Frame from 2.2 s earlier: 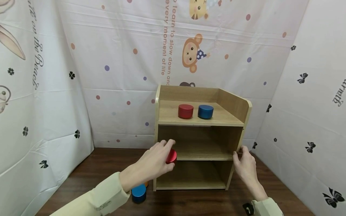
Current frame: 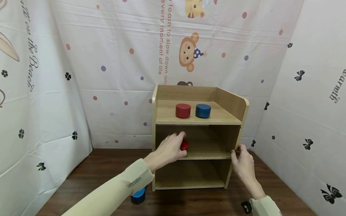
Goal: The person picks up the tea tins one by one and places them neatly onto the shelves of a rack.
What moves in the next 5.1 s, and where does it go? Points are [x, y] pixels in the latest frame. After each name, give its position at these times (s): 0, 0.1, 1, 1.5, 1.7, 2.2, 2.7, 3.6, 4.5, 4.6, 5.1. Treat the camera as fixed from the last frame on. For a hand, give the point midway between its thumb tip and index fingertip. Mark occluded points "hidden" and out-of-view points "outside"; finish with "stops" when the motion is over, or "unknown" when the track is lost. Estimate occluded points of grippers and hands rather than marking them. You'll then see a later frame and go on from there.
left hand: [187, 145] [187, 145] [187, 147] [186, 147] [185, 147] [182, 148] [181, 153] [175, 163] [166, 173] [164, 174] [158, 177]

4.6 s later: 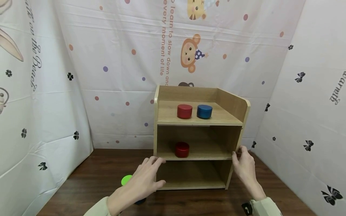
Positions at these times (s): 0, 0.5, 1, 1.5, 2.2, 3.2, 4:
blue round tea tin: [140, 199] [140, 199] [140, 199] [140, 199] [139, 193] [140, 192] [143, 193]
left hand: [166, 174] [160, 178] [153, 183] [148, 189] [145, 193] [144, 192] [147, 194]

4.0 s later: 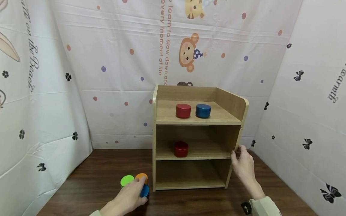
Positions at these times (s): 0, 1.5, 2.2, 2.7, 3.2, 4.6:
blue round tea tin: [142, 193] [167, 181] [182, 173] [195, 166] [203, 155] [203, 146]
left hand: [146, 194] [173, 183] [188, 175] [200, 167] [208, 156] [209, 145]

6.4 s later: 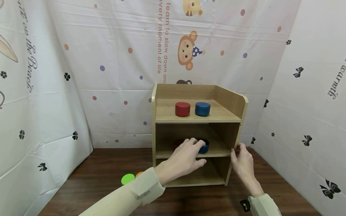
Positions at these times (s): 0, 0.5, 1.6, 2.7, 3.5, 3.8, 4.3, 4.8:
left hand: [207, 153] [204, 162] [178, 175] [150, 186] [135, 183] [132, 184] stops

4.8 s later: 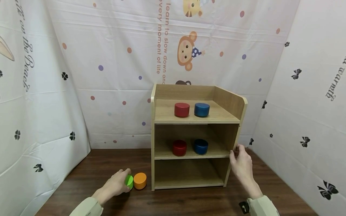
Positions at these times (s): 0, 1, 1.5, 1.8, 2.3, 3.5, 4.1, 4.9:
green round tea tin: [127, 182] [126, 183] [131, 185] [135, 187] [142, 189] [165, 185] [172, 180] [177, 175]
left hand: [130, 184] [129, 186] [134, 188] [137, 190] [144, 193] [168, 188] [175, 183] [180, 177]

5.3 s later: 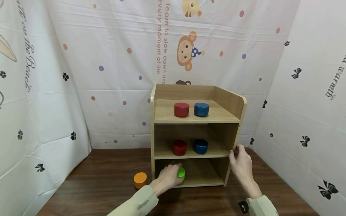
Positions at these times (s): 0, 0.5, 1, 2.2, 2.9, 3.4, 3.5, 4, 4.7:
left hand: [182, 176] [183, 176] [183, 177] [184, 177] [184, 186] [173, 191] [169, 192] [150, 190] [145, 180]

